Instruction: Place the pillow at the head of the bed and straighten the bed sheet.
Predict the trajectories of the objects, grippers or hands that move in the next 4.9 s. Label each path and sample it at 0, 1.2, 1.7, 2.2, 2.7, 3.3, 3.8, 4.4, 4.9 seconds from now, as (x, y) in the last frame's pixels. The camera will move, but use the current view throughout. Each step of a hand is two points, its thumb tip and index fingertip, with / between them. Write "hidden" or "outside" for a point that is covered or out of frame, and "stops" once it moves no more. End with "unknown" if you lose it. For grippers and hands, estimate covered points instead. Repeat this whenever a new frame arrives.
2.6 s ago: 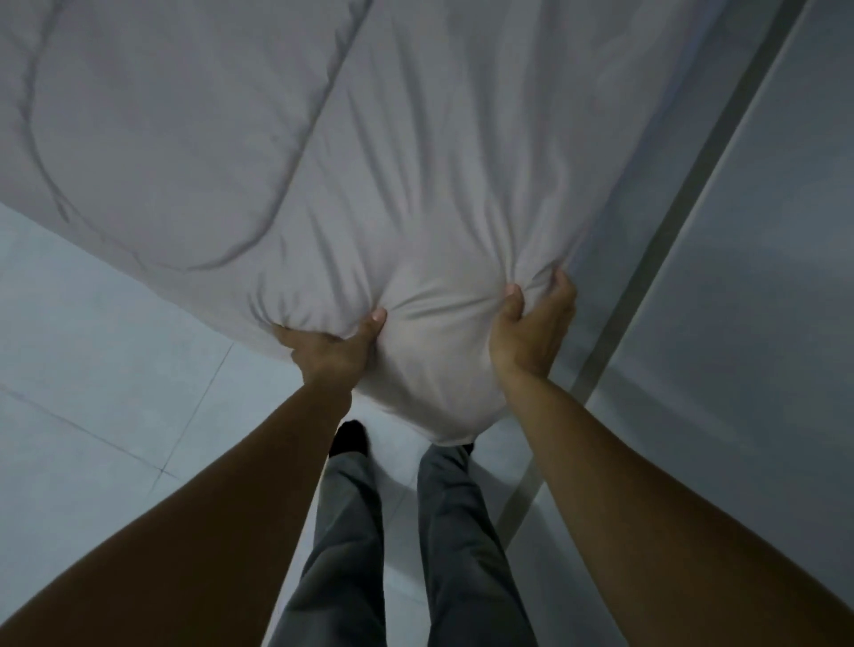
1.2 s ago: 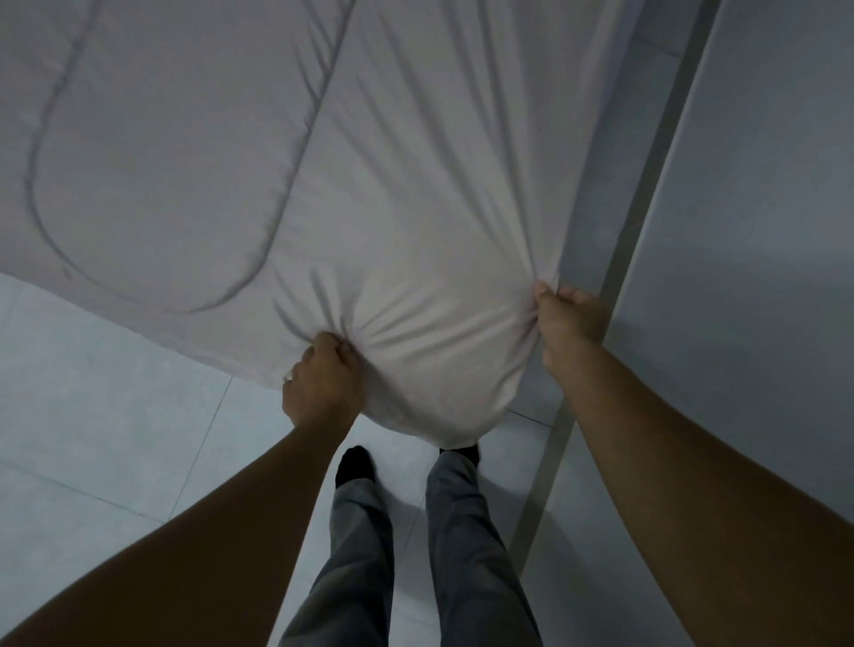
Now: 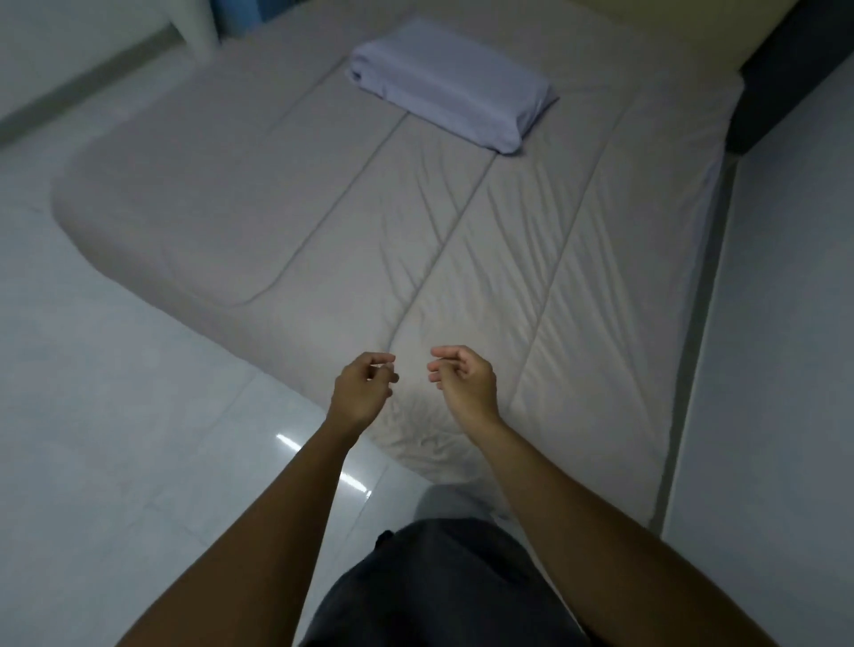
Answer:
grey quilted bed sheet: (440, 227) (440, 227) (440, 227) (440, 227) (440, 227) (169, 158) (165, 149) (165, 154) (156, 142)
left hand: (387, 364)/(395, 360) outside outside (14, 86)/(23, 92) (73, 122)/(80, 129) (116, 144)/(111, 148) (105, 138)/(102, 142) (106, 142)/(99, 147) (119, 122)/(127, 136)
right hand: (446, 368)/(433, 356) (34, 181)/(32, 178) (13, 133)/(14, 132) (57, 149)/(61, 147) (81, 183)/(94, 182) (103, 210)/(102, 222) (95, 202)/(95, 217) (97, 211)/(90, 213) (93, 188)/(96, 195)

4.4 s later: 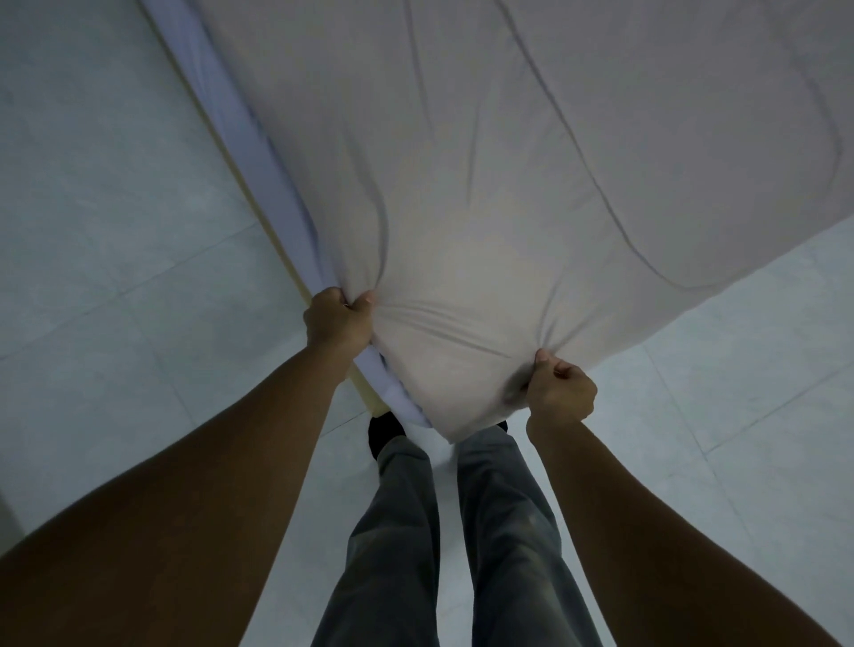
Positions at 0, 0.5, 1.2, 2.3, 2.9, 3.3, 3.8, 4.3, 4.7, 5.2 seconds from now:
grey quilted bed sheet: (520, 167) (518, 159) (518, 125) outside stops
left hand: (370, 288)/(356, 310) (362, 229)/(347, 250) (342, 219)/(338, 242) outside outside outside outside outside outside outside
right hand: (542, 351)/(538, 364) (536, 332)/(562, 329) (515, 333)/(516, 333) outside outside outside outside outside outside outside

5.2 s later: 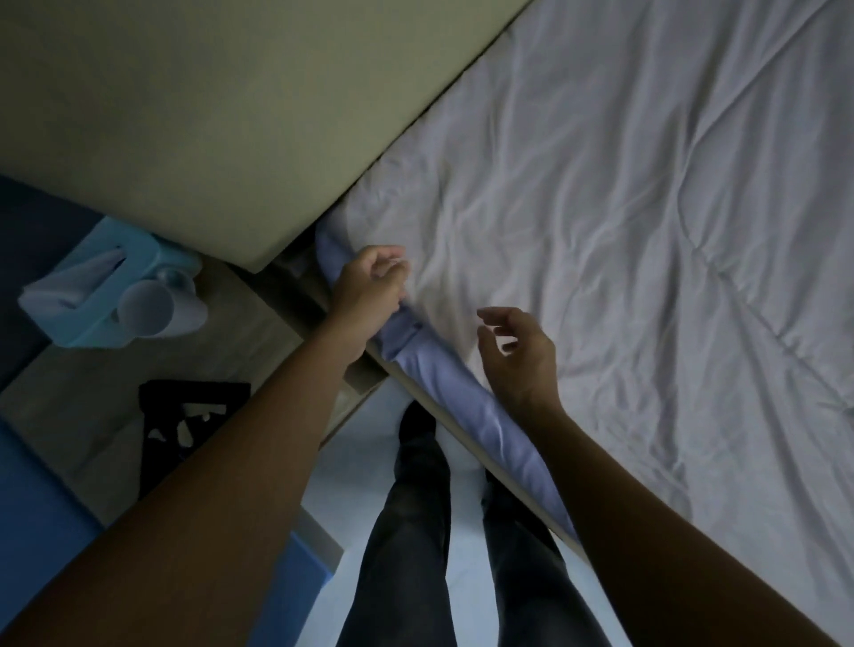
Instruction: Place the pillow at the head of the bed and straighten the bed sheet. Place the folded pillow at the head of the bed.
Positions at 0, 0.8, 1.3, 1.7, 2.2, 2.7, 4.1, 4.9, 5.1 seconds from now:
grey quilted bed sheet: (640, 267) (602, 257) (603, 256) (607, 259) (610, 275) (625, 279) (841, 446) stops
left hand: (405, 262)/(405, 253) (359, 270)/(336, 253) (332, 248)/(312, 237) (373, 232)/(363, 202) (403, 263)/(385, 229) (437, 377)/(439, 386) (514, 385)/(507, 378) outside outside
right hand: (486, 328)/(484, 313) (447, 365)/(448, 355) (463, 369)/(463, 369) (484, 391)/(503, 362) (488, 427)/(518, 382) (521, 445)/(521, 434) (580, 434)/(576, 423) outside outside

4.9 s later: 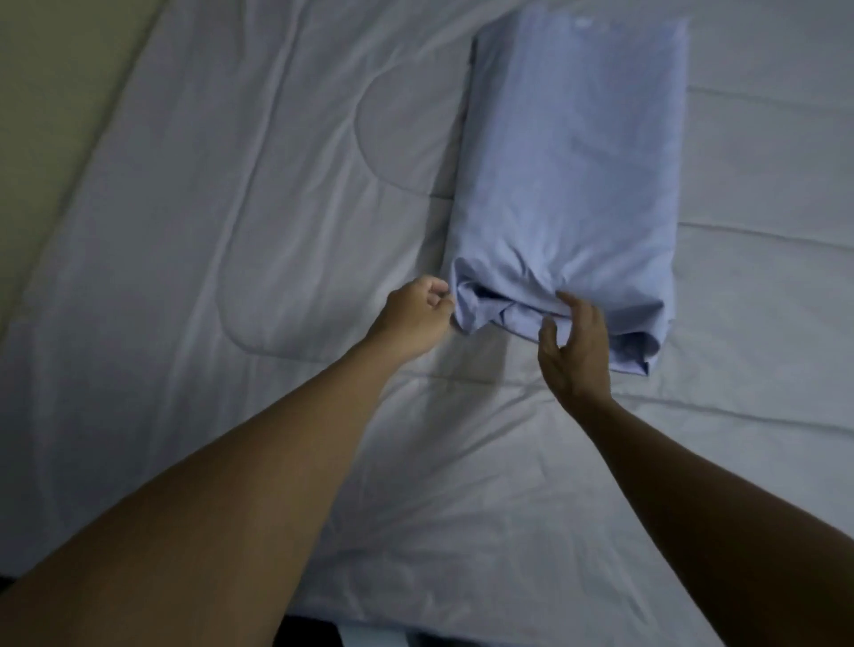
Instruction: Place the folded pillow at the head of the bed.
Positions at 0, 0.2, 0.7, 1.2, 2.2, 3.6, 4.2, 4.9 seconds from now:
lavender pillow: (571, 187) (571, 187) (561, 198) (533, 235) (438, 378) (438, 389) stops
left hand: (453, 295)/(446, 288) (492, 230)/(454, 220) (506, 238)/(463, 227) (477, 242)/(443, 204) (319, 472)/(280, 418) (379, 315)/(359, 275) (422, 233)/(421, 187) (405, 259)/(402, 214)
right hand: (549, 321)/(561, 299) (605, 266)/(654, 253) (599, 250)/(637, 261) (609, 288)/(628, 292) (442, 500)/(512, 458) (485, 326)/(525, 297) (443, 244)/(470, 203) (487, 286)/(516, 244)

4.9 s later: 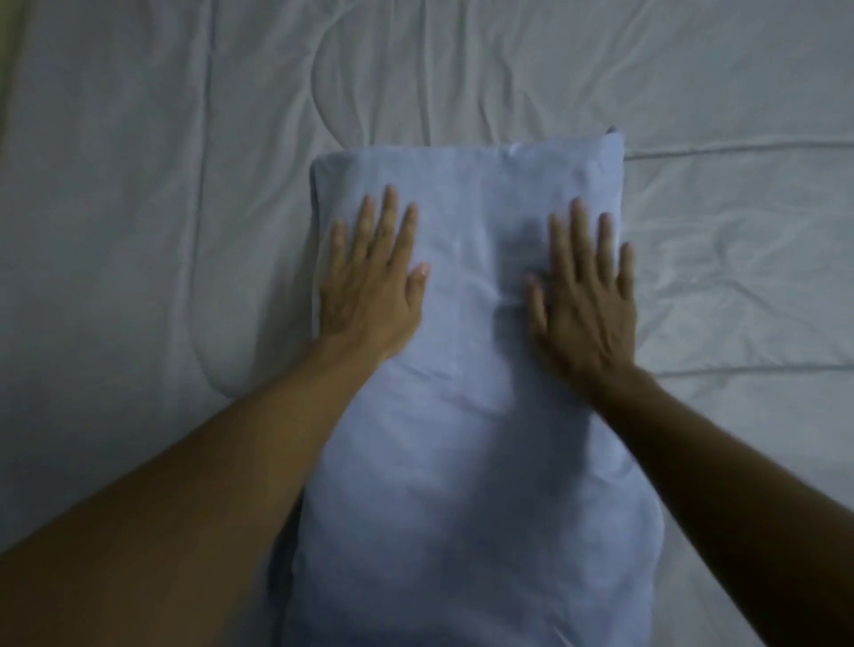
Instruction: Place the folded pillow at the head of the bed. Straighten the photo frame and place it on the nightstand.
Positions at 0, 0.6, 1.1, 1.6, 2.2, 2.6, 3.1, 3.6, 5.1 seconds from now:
lavender pillow: (474, 400) (474, 400) (468, 396) (430, 423) (9, 437) outside outside outside outside
left hand: (421, 264)/(405, 205) (391, 411)/(359, 354) (398, 407)/(353, 390) (329, 433)/(215, 394) outside outside outside outside outside
right hand: (534, 279)/(563, 217) (547, 428)/(581, 372) (553, 410)/(576, 402) (556, 454)/(559, 441) (31, 539)/(47, 530) outside outside/(29, 419) outside/(8, 464) outside

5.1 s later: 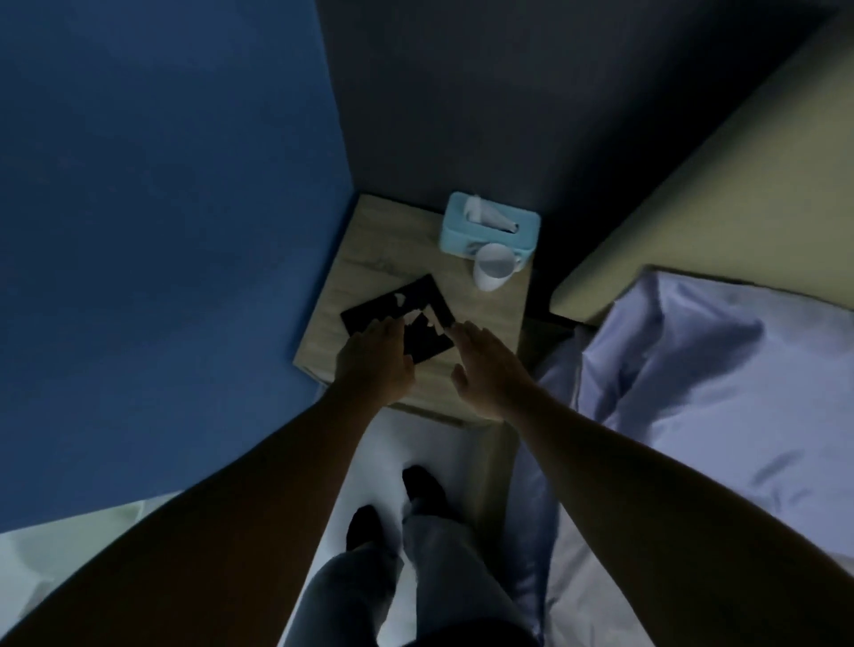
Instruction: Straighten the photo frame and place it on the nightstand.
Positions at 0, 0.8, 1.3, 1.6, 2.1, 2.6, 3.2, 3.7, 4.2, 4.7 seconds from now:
black-backed photo frame: (400, 320) (400, 320) (411, 338) (411, 334) (408, 331) (406, 324) (410, 325) (404, 322) (405, 301) (391, 257)
left hand: (410, 352)/(398, 312) (408, 390)/(379, 337) (397, 403)/(393, 369) (399, 400)/(394, 375) (386, 362)/(403, 351) (404, 351)/(416, 347) (406, 352)/(426, 350) (406, 342)/(419, 335) (394, 313)/(363, 277) (357, 298)/(365, 301)
right hand: (456, 366)/(451, 321) (429, 363)/(426, 324) (448, 378)/(449, 354) (449, 376)/(443, 351) (457, 376)/(445, 348) (446, 330)/(440, 328) (453, 329)/(448, 315) (458, 357)/(448, 335) (458, 335)/(448, 332) (438, 293)/(429, 286)

